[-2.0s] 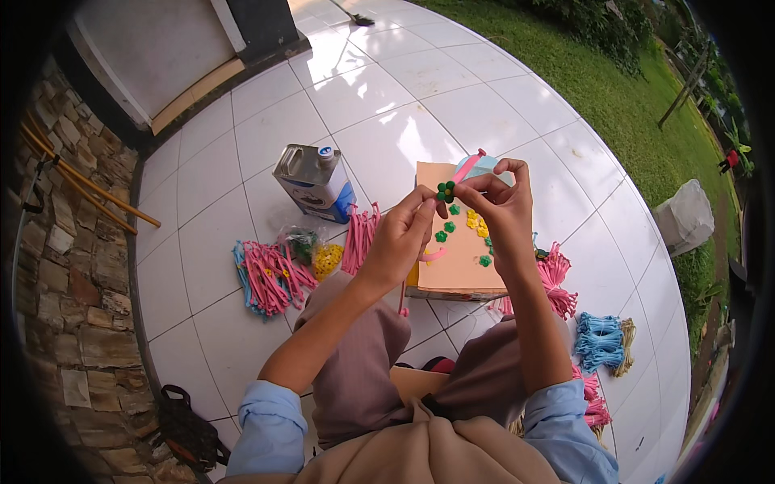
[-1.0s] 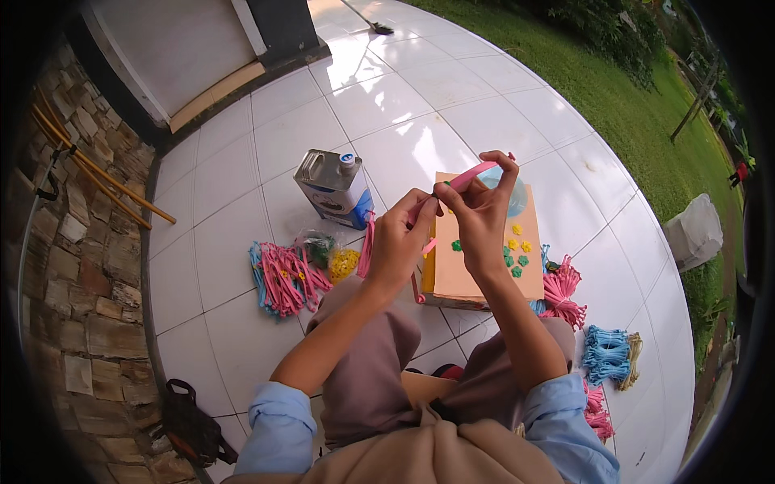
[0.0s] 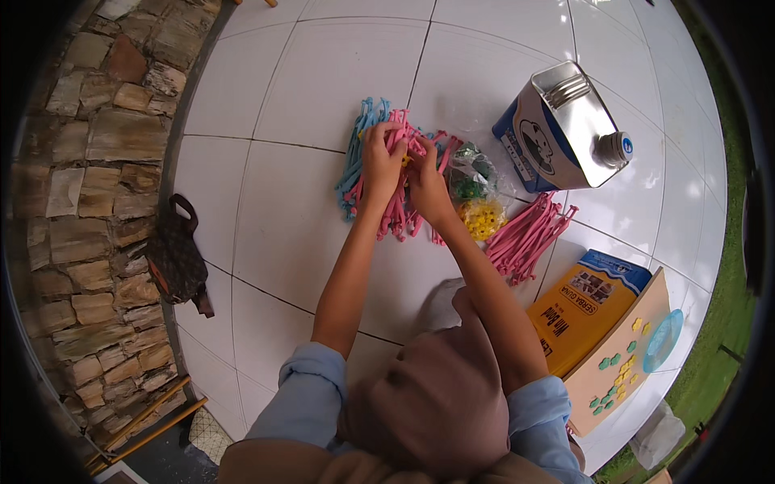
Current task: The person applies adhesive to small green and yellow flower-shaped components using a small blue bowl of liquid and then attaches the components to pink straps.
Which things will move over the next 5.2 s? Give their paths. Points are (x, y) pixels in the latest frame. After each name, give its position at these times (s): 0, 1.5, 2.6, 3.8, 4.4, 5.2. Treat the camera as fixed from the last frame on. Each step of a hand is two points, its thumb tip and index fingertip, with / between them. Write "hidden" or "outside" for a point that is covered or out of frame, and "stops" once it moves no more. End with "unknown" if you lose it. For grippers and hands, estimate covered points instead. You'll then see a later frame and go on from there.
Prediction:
pink sandal straps: hidden (689, 404) (624, 397) (642, 391) (628, 407) (624, 431)
yellow plastic flower: (621, 388) (621, 388) (621, 388) (650, 413) (643, 466) (642, 476)
left hand: (405, 139)/(397, 126) (695, 391)/(702, 393) (632, 396)/(635, 379) (653, 393)/(635, 399) (632, 416)/(630, 410) (632, 430)/(618, 437)

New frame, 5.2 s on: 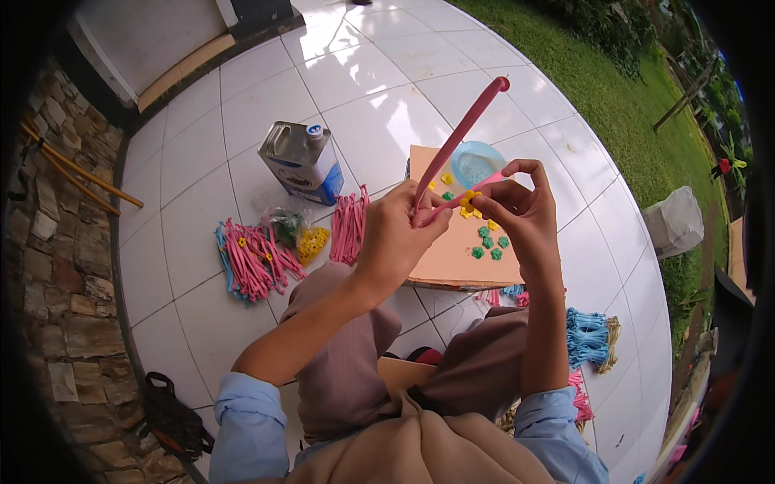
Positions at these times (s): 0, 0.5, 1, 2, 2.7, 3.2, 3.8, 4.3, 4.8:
pink sandal straps: (420, 217) (419, 217) (415, 214) (406, 200) (366, 177) (378, 188) (384, 191) (364, 173) (369, 183)
yellow plastic flower: (470, 200) (462, 201) (460, 207) (446, 184) hidden hidden hidden hidden hidden
left hand: (446, 212)/(414, 222) (446, 211)/(418, 221) (441, 211)/(409, 221) (416, 203)/(409, 191) (343, 171)/(351, 141) (380, 194)/(372, 194) (386, 199)/(379, 182) (365, 156)/(382, 154) (393, 182)/(370, 187)
right hand: (476, 198)/(503, 174) (467, 200)/(494, 178) (462, 198)/(483, 165) (489, 170)/(495, 143) (415, 204)/(425, 178) (477, 204)/(503, 148) (498, 172)/(484, 154) (491, 184)/(502, 151) (497, 179)/(526, 143)

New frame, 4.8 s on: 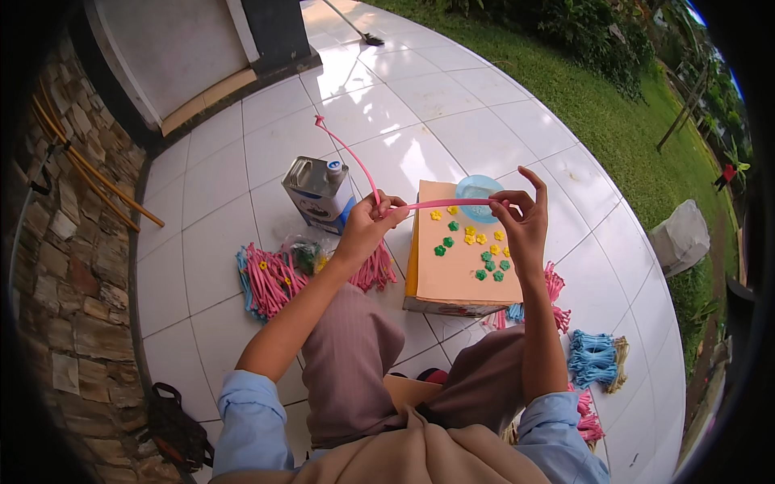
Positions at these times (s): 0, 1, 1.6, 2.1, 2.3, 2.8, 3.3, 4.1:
pink sandal straps: (383, 211) (380, 223) (392, 230) (406, 235) (405, 235) (386, 229) (374, 222) (386, 221)
left hand: (403, 209)/(383, 214) (393, 219)/(373, 223) (406, 234)/(387, 231) (405, 215)/(418, 219) (406, 218)/(416, 218) (402, 233)/(380, 231) (390, 223)/(371, 226) (403, 223)/(384, 224)
right hand: (493, 205)/(517, 171) (475, 229)/(478, 211) (474, 212)/(492, 179) (491, 209)/(511, 179) (491, 208)/(510, 179) (480, 204)/(504, 172) (443, 254)/(443, 228) (448, 247)/(441, 227)

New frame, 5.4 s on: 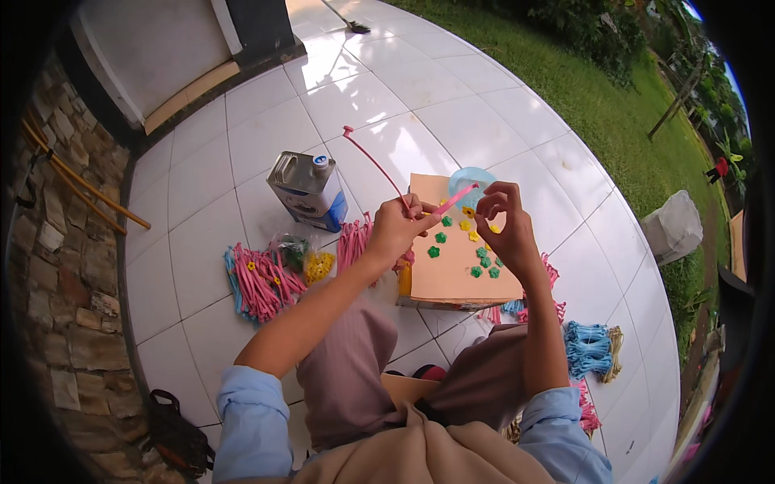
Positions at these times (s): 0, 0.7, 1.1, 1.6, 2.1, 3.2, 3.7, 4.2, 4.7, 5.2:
pink sandal straps: (415, 217) (422, 220) (424, 222) (422, 222) (416, 220) (412, 222) (385, 186) (383, 187) (395, 232) (385, 229)
yellow plastic flower: (469, 212) (460, 213) (460, 213) (460, 216) (457, 220) hidden (407, 157) (408, 219) (385, 262) (376, 275)
left hand: (438, 219)/(409, 220) (445, 223)/(415, 224) (447, 225)/(417, 227) (446, 225)/(419, 228) (435, 225)/(411, 226) (445, 226)/(442, 218) (407, 175)/(395, 174) (366, 209)/(366, 157) (386, 232)/(397, 206) (391, 225)/(389, 235)
right hand: (479, 217)/(489, 193) (469, 213)/(489, 193) (467, 214)/(482, 196) (471, 211)/(485, 191) (448, 220)/(458, 202) (449, 221)/(457, 202) (419, 229)/(436, 196) (401, 233)/(407, 195) (413, 233)/(423, 202) (415, 236)/(416, 214)

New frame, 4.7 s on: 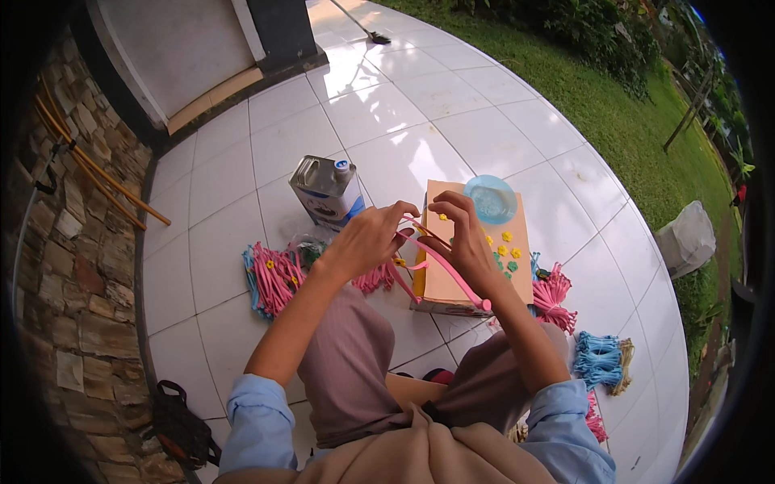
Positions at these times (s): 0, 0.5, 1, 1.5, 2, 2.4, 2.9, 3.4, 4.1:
pink sandal straps: (409, 232) (400, 230) (394, 225) (396, 224) (397, 210) (402, 215) (413, 224) stops
yellow plastic flower: (400, 261) (390, 274) (373, 283) (384, 273) (384, 261) hidden hidden hidden hidden
green plastic flower: (455, 241) (455, 241) (455, 241) (455, 241) (456, 240) (448, 256) hidden hidden hidden
left hand: (401, 233)/(412, 208) (407, 226)/(404, 236) (398, 228)/(394, 232) (402, 220)/(396, 225) (405, 201)/(399, 210) (411, 203)/(403, 203) (423, 206)/(412, 209) (417, 204)/(407, 204) (408, 200)/(401, 204)
right hand: (427, 233)/(436, 203) (429, 237)/(430, 216) (468, 240)/(477, 218) (472, 217)/(461, 215) (459, 245)/(463, 214) (454, 256)/(455, 229) (432, 233)/(439, 214) (436, 229)/(450, 212) (435, 235)/(446, 213)

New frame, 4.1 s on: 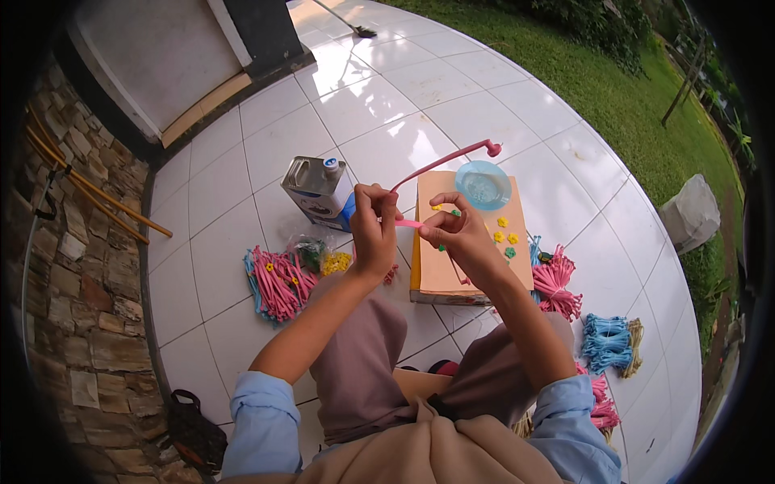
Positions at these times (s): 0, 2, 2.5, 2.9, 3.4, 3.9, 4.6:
left hand: (393, 194)/(386, 198) (393, 218)/(382, 212) (391, 215)/(382, 210) (389, 220)/(377, 213) (403, 214)/(390, 209) (407, 214)/(392, 208) (409, 212)/(395, 207)
right hand: (423, 226)/(434, 204) (437, 240)/(453, 206) (433, 238)/(438, 216) (436, 241)/(443, 210) (438, 230)/(443, 207) (431, 238)/(439, 208) (422, 246)/(437, 213)

